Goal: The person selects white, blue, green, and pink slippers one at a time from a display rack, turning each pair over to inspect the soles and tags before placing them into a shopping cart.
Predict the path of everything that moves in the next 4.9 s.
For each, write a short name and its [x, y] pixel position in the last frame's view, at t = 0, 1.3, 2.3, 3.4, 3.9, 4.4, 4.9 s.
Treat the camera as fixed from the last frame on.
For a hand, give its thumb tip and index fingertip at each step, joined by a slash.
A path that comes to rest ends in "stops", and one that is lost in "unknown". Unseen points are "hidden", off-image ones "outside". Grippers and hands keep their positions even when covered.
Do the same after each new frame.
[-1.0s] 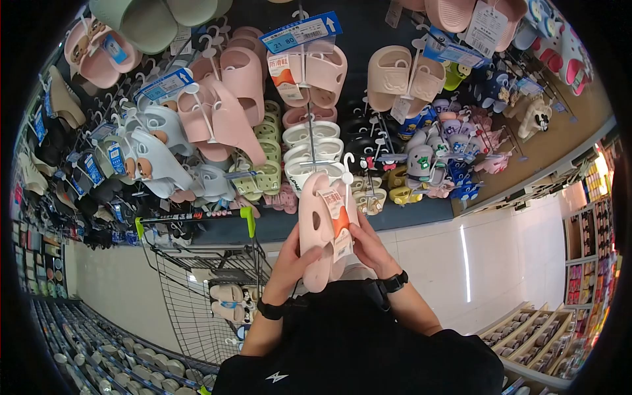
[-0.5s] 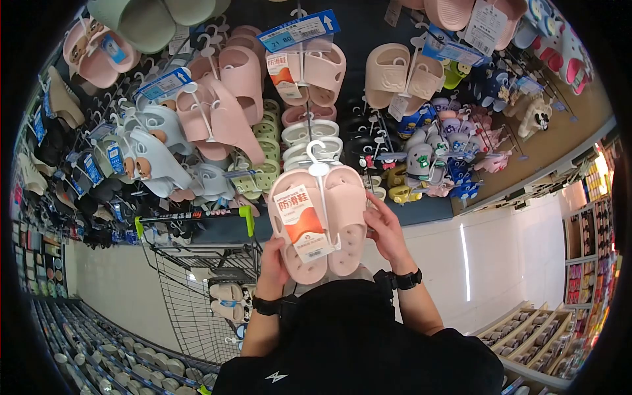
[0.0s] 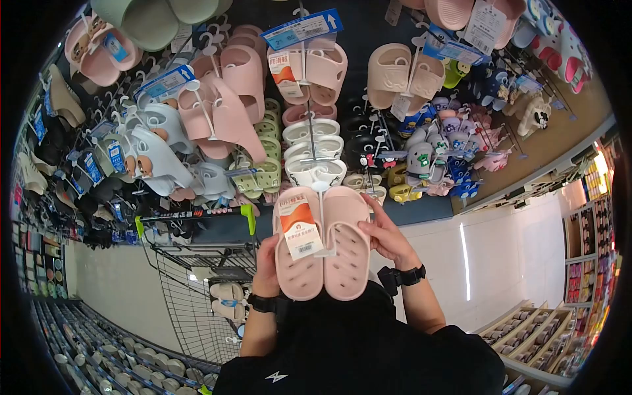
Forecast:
pair of pink slippers with orange tag and white hanger: [322, 243] [356, 254] [247, 379] [202, 383] [216, 392] [226, 380] [215, 359]
left hand: [274, 236]/[296, 226] [317, 257]/[336, 247] [240, 394]/[242, 380] outside/[204, 391] outside/[206, 394] outside/[217, 388] [210, 373]/[212, 367]
right hand: [360, 223]/[360, 199] [386, 232]/[377, 217] [248, 362]/[245, 357] [205, 374]/[203, 367] [179, 341]/[195, 364] [211, 345]/[214, 356] [213, 344]/[211, 337]

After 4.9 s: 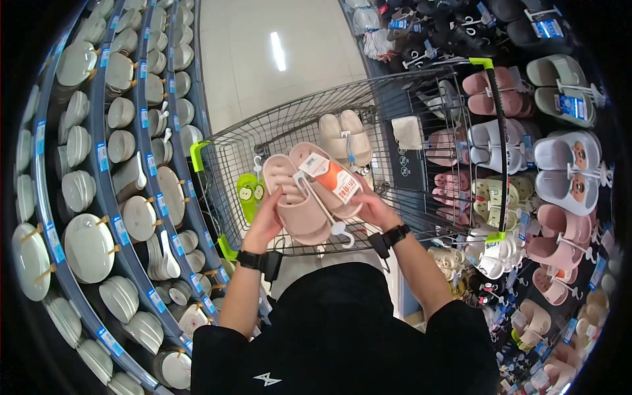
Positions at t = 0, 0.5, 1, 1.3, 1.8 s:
pair of pink slippers with orange tag and white hanger: [312, 193] [304, 156] [300, 154] [297, 146] [295, 148]
left hand: [278, 188]/[284, 181] [275, 155]/[282, 156] [279, 156]/[274, 158] [276, 153]/[271, 153] [276, 158]/[272, 158]
right hand: [355, 198]/[346, 175] [326, 171]/[326, 154] [320, 167]/[319, 155] [317, 161]/[317, 151] [314, 162]/[321, 146]

